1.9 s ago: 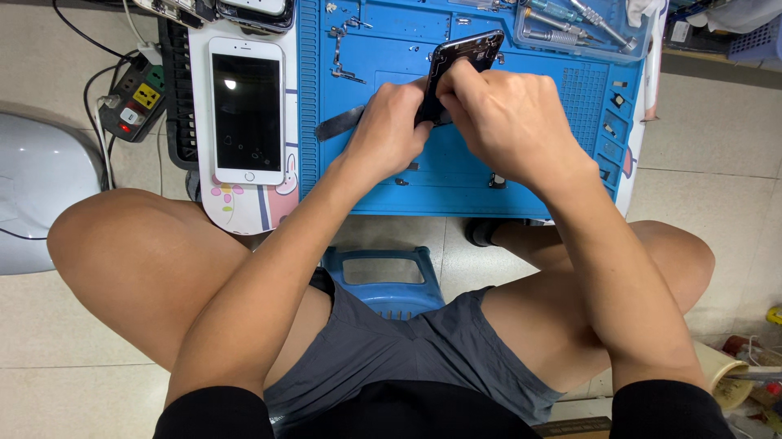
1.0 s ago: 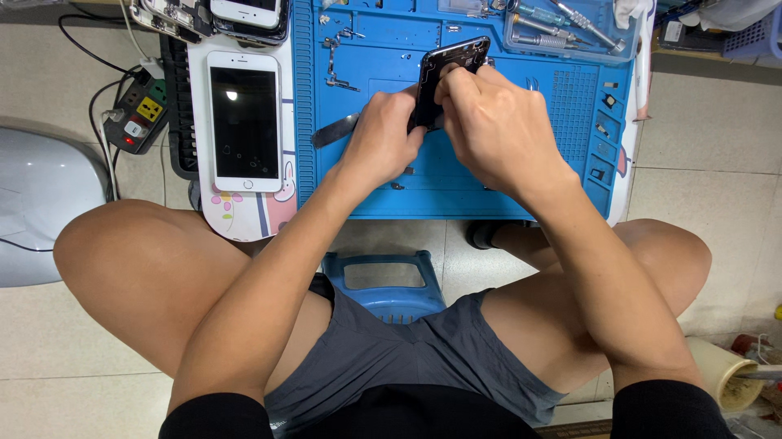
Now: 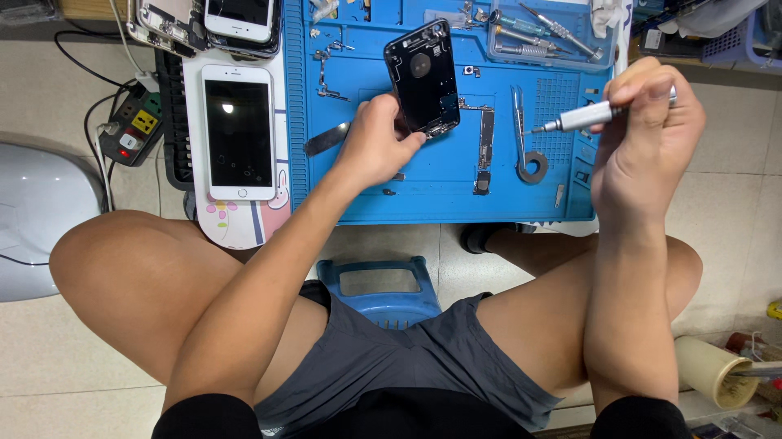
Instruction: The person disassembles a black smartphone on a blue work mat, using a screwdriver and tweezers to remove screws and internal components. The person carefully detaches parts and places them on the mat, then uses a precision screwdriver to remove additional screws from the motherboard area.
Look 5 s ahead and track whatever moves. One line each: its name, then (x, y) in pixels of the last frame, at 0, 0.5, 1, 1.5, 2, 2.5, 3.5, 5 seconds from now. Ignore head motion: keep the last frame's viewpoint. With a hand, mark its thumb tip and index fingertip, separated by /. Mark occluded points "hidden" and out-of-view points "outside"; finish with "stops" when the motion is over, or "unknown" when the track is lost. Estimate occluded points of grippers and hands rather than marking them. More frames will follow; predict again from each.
black smartphone housing: (423, 79) (425, 92) (418, 118) (404, 131) (457, 125) (429, 133) (413, 137) (413, 137)
silver precision screwdriver: (599, 113) (510, 161) (507, 153) (494, 146) (536, 113) (490, 110) (462, 130) (620, 139)
left hand: (424, 135)/(413, 129) (463, 153)/(456, 122) (437, 119)/(417, 91) (421, 125)/(404, 109) (377, 89)/(357, 63) (329, 124)/(330, 112) (347, 151)/(353, 147) (436, 184)/(435, 178)
right hand: (660, 78)/(615, 104) (469, 152)/(474, 155) (472, 148)/(475, 160) (456, 132)/(453, 140) (503, 112)/(494, 106) (469, 116)/(465, 106) (434, 115)/(435, 106) (658, 128)/(588, 126)

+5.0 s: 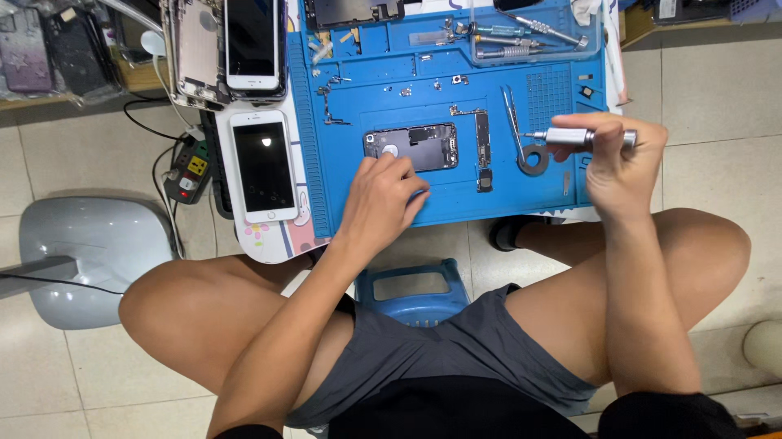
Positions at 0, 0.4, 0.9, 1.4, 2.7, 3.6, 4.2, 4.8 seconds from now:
silver precision screwdriver: (582, 137) (547, 147) (526, 147) (499, 143) (500, 141) (480, 132) stops
left hand: (427, 194)/(425, 188) (420, 192)/(416, 200) (441, 160)/(445, 158) (433, 144)/(443, 143) (423, 139)/(446, 139) (436, 173)/(435, 154) stops
right hand: (607, 124)/(556, 127) (520, 148)/(519, 140) (501, 147)/(499, 140) (471, 145)/(475, 137) (473, 141)/(474, 135) (460, 136)/(463, 133) stops

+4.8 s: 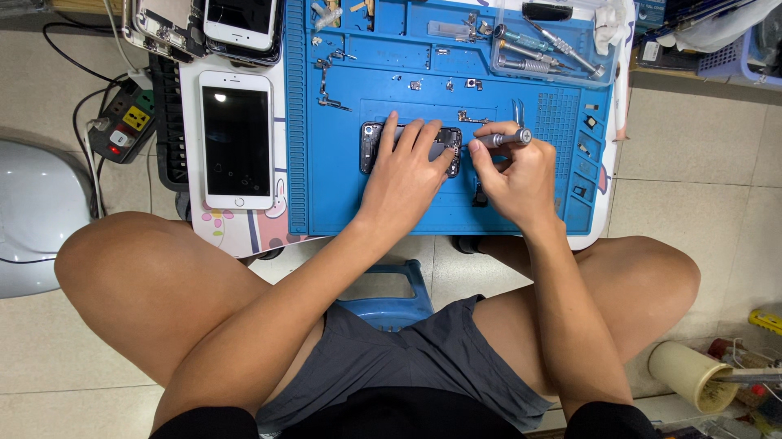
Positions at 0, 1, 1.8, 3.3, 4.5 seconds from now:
silver precision screwdriver: (500, 140) (500, 141) (499, 141) (498, 142) (583, 154)
right hand: (476, 140)/(479, 136) (476, 141)/(477, 137) (474, 143)/(476, 137) (474, 144)/(476, 139) (572, 155)/(584, 142)

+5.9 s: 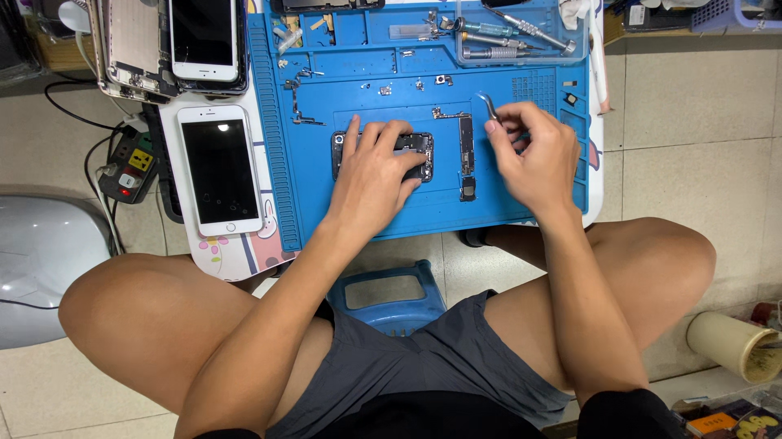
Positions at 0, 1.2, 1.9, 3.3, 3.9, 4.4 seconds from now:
curved metal tweezers: (495, 118) (459, 155) stops
right hand: (493, 122)/(495, 120) (460, 154)/(454, 151) stops

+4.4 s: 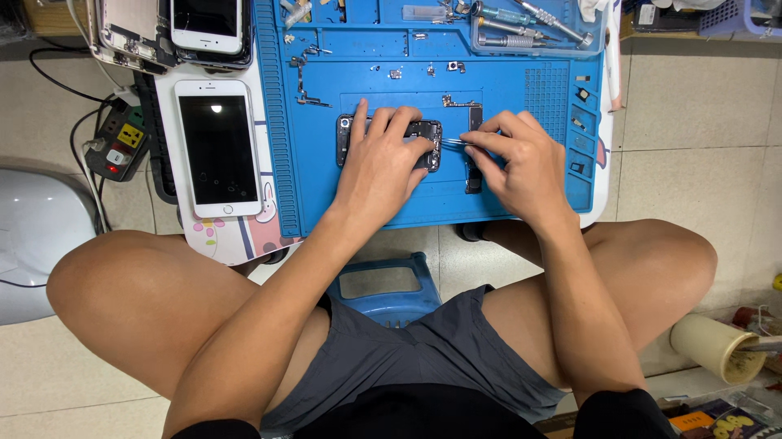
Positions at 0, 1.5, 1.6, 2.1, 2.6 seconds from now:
curved metal tweezers: (474, 144) (502, 125) (515, 136) (550, 157) (530, 233)
left hand: (420, 173)/(425, 150) (441, 130)/(440, 132) (444, 127)/(443, 131) (440, 121)/(453, 123) (448, 160)/(456, 164)
right hand: (471, 143)/(464, 142) (502, 136)/(496, 127) (514, 181)/(496, 111) (518, 149)/(520, 134) (507, 209)/(499, 203)

